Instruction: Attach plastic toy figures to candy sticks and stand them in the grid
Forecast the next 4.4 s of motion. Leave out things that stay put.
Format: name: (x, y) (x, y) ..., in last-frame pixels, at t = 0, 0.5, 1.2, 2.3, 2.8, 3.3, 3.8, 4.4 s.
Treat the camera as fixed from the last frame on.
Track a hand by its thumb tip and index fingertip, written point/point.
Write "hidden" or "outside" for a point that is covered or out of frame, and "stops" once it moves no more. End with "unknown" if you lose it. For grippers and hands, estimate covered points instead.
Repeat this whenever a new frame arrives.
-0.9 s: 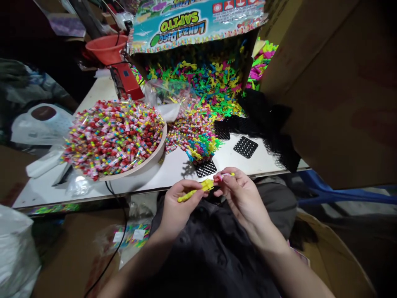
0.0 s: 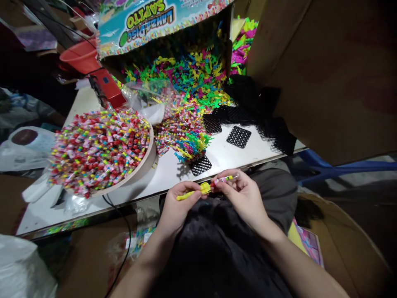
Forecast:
yellow plastic toy figure: (196, 192) (194, 198) (193, 203) (195, 198) (223, 151) (232, 151) (224, 149) (220, 148)
candy stick with red tip: (222, 181) (221, 186) (220, 192) (220, 195) (221, 165) (221, 159) (213, 158) (210, 157)
left hand: (201, 192)/(200, 189) (200, 199)/(198, 195) (200, 204)/(197, 200) (196, 201)/(201, 189) (195, 189)/(202, 178) (189, 180)/(195, 172) (187, 180)/(193, 173) (186, 178)/(192, 174)
right hand: (217, 183)/(219, 178) (215, 189)/(217, 184) (214, 194)/(216, 189) (216, 202)/(219, 195) (219, 170)/(218, 168) (220, 159)/(218, 156) (211, 158)/(213, 155) (206, 158)/(211, 157)

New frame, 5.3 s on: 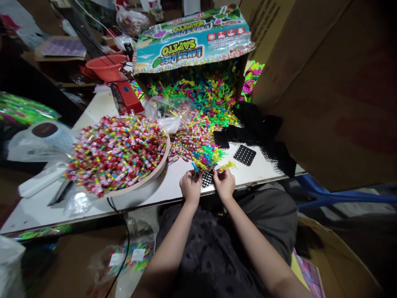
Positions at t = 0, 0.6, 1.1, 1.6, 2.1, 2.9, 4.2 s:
yellow plastic toy figure: (228, 166) (227, 167) (223, 167) (222, 164) (218, 162) (215, 162) (204, 167)
left hand: (200, 174)/(197, 175) (201, 173)/(197, 174) (200, 181)/(190, 170) (197, 185)/(189, 172) (197, 185)/(189, 173) (197, 184)/(190, 173) (191, 184)/(187, 170)
right hand: (216, 172)/(219, 172) (215, 172)/(217, 173) (214, 173)/(217, 173) (214, 172)/(217, 173) (214, 172)/(216, 170) (216, 172)/(217, 171) (210, 123)/(210, 124)

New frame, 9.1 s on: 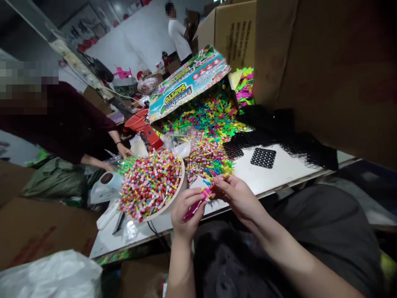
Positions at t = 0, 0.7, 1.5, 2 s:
pink plastic toy figure: (198, 204) (210, 196) (205, 204) (212, 207)
candy stick with yellow end: (218, 183) (227, 177) (226, 184) (229, 188)
left hand: (203, 202)/(204, 196) (216, 195)/(216, 189) (214, 204)/(214, 199) (218, 209)/(219, 202)
right hand: (214, 179)/(214, 183) (225, 174)/(223, 181) (219, 184)/(223, 184) (222, 188)/(225, 190)

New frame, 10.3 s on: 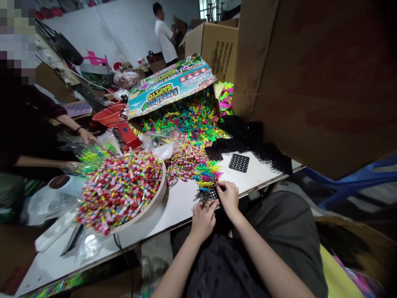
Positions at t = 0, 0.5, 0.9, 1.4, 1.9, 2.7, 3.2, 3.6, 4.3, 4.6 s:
pink plastic toy figure: (218, 176) (221, 177) (220, 177) (218, 179) (222, 175) (215, 177) (215, 178) (210, 173) stops
left hand: (212, 215)/(218, 200) (212, 214)/(218, 200) (212, 214)/(218, 201) (212, 214)/(218, 201) (212, 214)/(218, 201) (212, 214)/(217, 201) (211, 214)/(218, 201) (202, 212)/(207, 199) (198, 211)/(201, 198) (199, 211)/(200, 198)
right hand: (217, 184)/(218, 186) (218, 185)/(219, 186) (217, 185)/(218, 187) (216, 185)/(218, 188) (215, 185)/(218, 188) (216, 184)/(217, 185) (217, 185)/(218, 188) (219, 189)/(221, 189) (208, 180)/(200, 167) (203, 181)/(195, 171)

